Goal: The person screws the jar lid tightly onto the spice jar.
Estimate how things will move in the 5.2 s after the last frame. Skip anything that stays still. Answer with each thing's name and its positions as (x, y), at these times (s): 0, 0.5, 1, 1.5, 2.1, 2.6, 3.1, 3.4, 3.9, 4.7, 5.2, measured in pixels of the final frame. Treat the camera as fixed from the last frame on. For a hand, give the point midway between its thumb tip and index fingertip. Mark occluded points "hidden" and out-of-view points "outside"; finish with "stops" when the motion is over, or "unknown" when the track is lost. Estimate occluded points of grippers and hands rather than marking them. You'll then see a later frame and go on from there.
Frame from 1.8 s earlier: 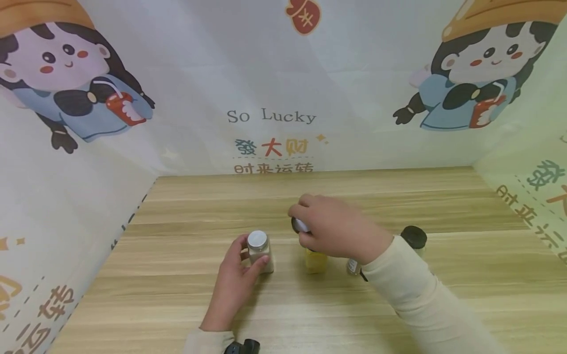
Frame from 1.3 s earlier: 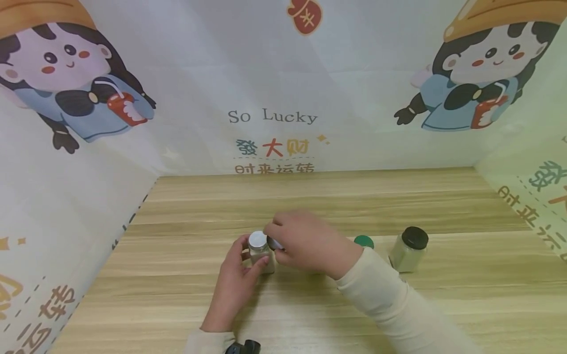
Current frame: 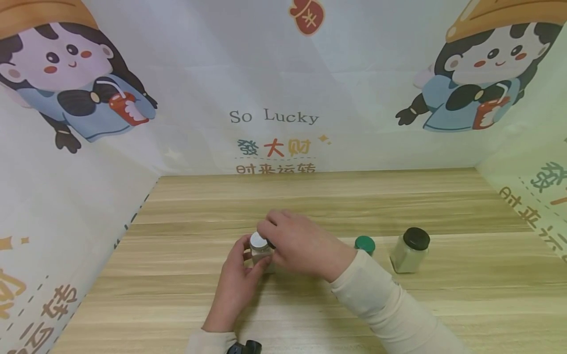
black jar lid: (272, 241) (271, 240) (267, 241) (261, 243) stops
right hand: (264, 240) (265, 239) (256, 238) stops

